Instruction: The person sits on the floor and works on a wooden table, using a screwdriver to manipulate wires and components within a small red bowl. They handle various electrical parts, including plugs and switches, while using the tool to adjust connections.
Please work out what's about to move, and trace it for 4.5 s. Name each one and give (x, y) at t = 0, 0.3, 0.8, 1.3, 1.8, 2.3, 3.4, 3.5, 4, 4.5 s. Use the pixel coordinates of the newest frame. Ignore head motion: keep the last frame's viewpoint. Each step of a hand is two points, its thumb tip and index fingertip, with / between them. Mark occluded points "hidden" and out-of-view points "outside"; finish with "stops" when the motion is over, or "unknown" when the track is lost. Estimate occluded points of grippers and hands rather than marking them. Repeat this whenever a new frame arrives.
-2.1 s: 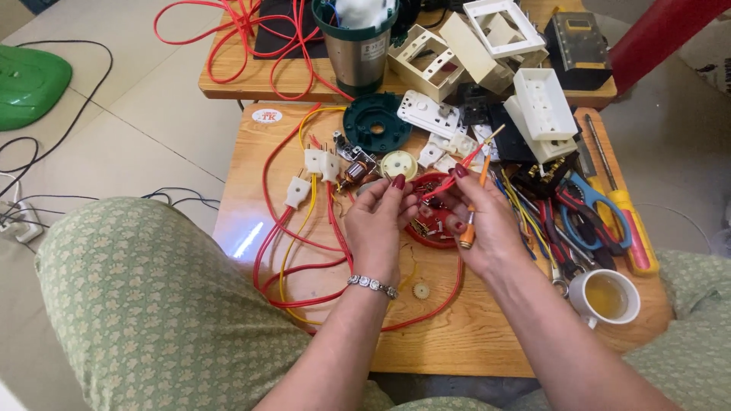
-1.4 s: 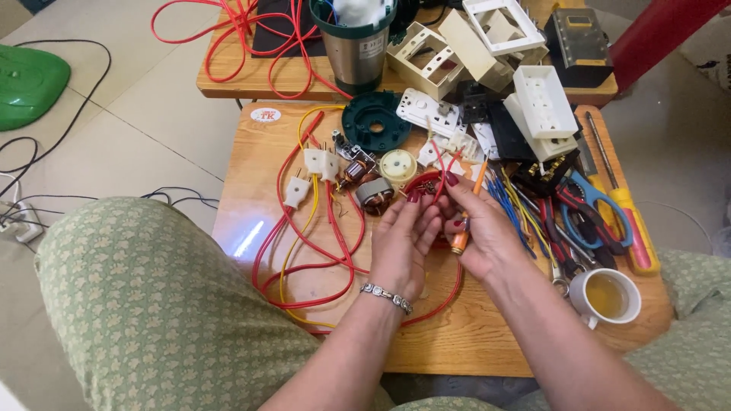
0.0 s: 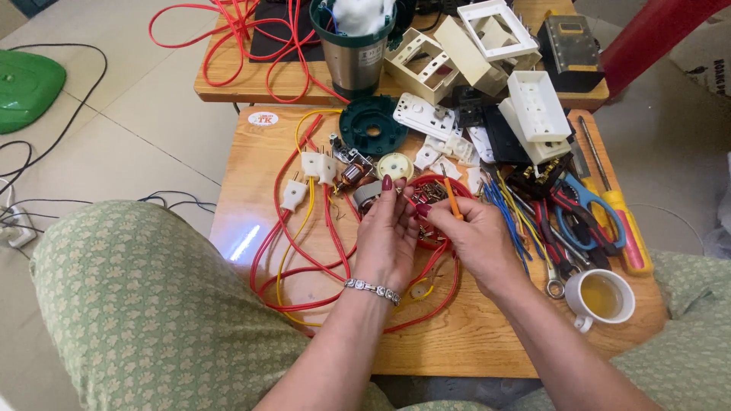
left hand: (389, 181)/(401, 182) (391, 182)/(403, 182) (397, 183)/(408, 184) (400, 182)/(411, 185) (404, 180)/(413, 185) (403, 180)/(414, 179) (402, 185)/(410, 186) (399, 187)/(409, 186) (405, 183)/(412, 182) (399, 185)/(407, 186)

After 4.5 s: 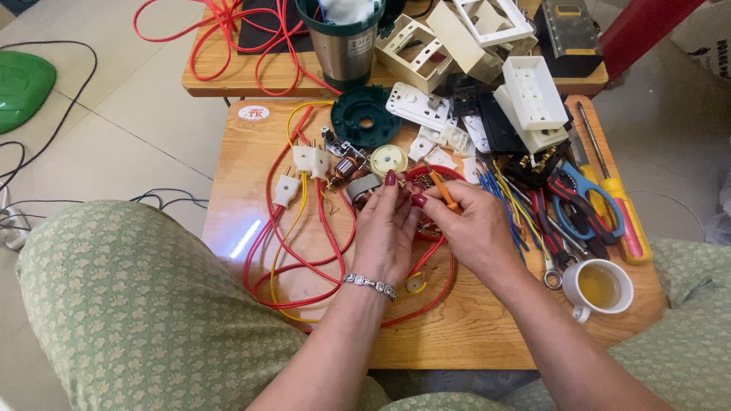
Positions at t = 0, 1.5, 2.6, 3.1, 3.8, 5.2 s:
small orange screwdriver: (444, 192) (444, 190) (443, 189) (438, 187) (466, 178) (456, 192)
left hand: (392, 178)/(401, 178) (397, 178)/(405, 186) (401, 181)/(408, 180) (398, 179)/(400, 186) (410, 181)/(408, 176) (421, 194)/(425, 190)
right hand: (427, 205)/(422, 202) (425, 204)/(423, 204) (430, 200)/(423, 205) (415, 199)/(419, 198) (430, 194)/(435, 189) (439, 202)/(439, 199)

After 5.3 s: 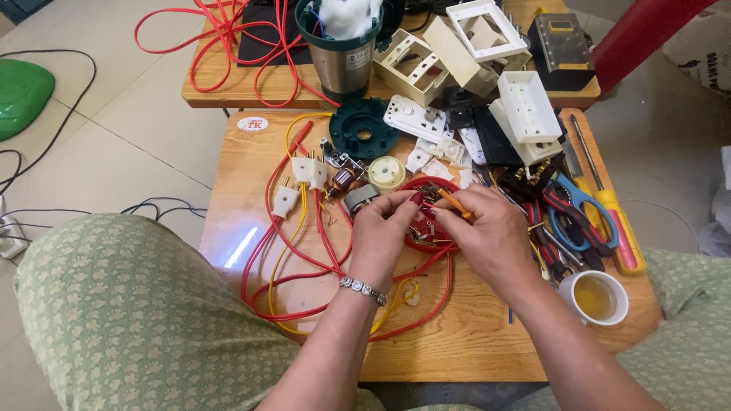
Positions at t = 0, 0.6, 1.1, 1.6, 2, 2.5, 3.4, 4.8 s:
left hand: (420, 205)/(421, 197) (424, 211)/(430, 198) (423, 212)/(425, 207) (424, 207)/(425, 204) (419, 215)/(422, 211) (418, 214)/(420, 212) (412, 209)/(412, 204) (417, 208)/(419, 202)

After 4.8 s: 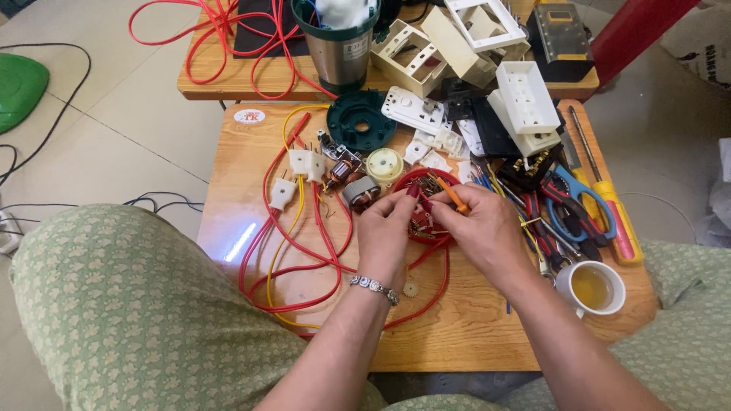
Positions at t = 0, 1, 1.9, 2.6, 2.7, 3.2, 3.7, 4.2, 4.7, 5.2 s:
small orange screwdriver: (453, 196) (456, 198) (478, 184) (482, 183) (481, 184) (457, 189) (462, 187) (457, 191) (454, 194) (464, 184)
left hand: (415, 199)/(417, 194) (420, 192)/(419, 196) (418, 210)/(416, 187) (420, 206)/(418, 180) (415, 198)/(420, 183) (417, 191)/(417, 187) (399, 195)/(399, 170) (413, 212)/(419, 152) (409, 205)/(404, 147) (423, 201)/(408, 171)
right hand: (432, 210)/(431, 207) (440, 210)/(436, 210) (451, 202)/(448, 188) (451, 198)/(451, 187) (452, 197)/(451, 188) (434, 211)/(431, 198) (439, 206)/(435, 194) (441, 208)/(436, 205) (433, 215)/(429, 203) (434, 206)/(434, 197)

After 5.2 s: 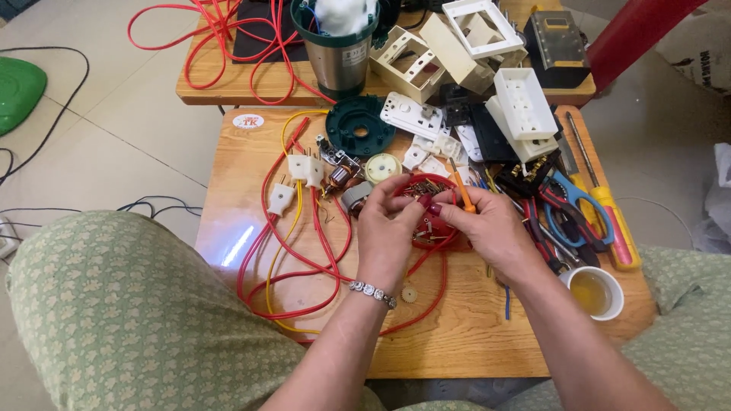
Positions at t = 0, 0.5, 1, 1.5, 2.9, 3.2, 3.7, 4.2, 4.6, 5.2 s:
small orange screwdriver: (463, 191) (469, 192) (475, 194) (488, 187) (450, 191) stops
left hand: (422, 207)/(407, 177) (418, 209)/(425, 191) (430, 217)/(434, 210) (412, 201)/(413, 193) (394, 186)/(402, 190) (395, 183)/(405, 188) (397, 186)/(406, 190) (398, 182)/(406, 187) stops
right hand: (432, 212)/(433, 203) (438, 211)/(442, 204) (448, 215)/(448, 207) (454, 200)/(460, 187) (427, 211)/(422, 205) (429, 211)/(423, 204) (430, 209)/(425, 204) (425, 215)/(423, 208) (433, 214)/(426, 204) (427, 209)/(421, 200)

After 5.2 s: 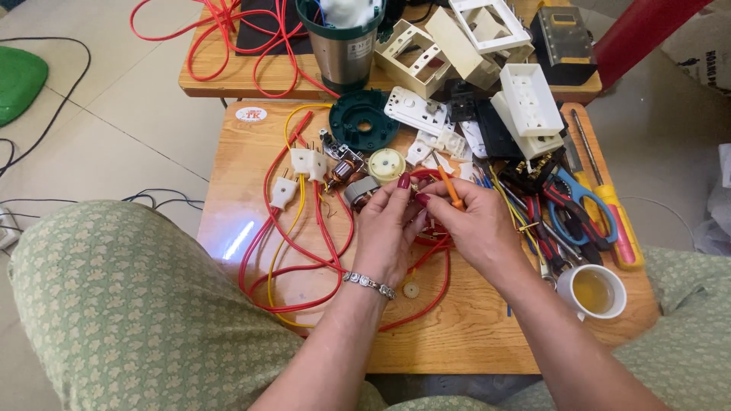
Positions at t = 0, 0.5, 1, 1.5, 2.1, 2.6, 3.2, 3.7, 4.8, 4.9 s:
left hand: (403, 180)/(413, 181) (406, 180)/(416, 179) (410, 184)/(419, 185) (401, 180)/(411, 180) (400, 181)/(410, 182) (403, 183)/(408, 183) (410, 183)/(414, 185) (408, 181)/(415, 179) (399, 171)/(406, 162) (399, 171)/(406, 162)

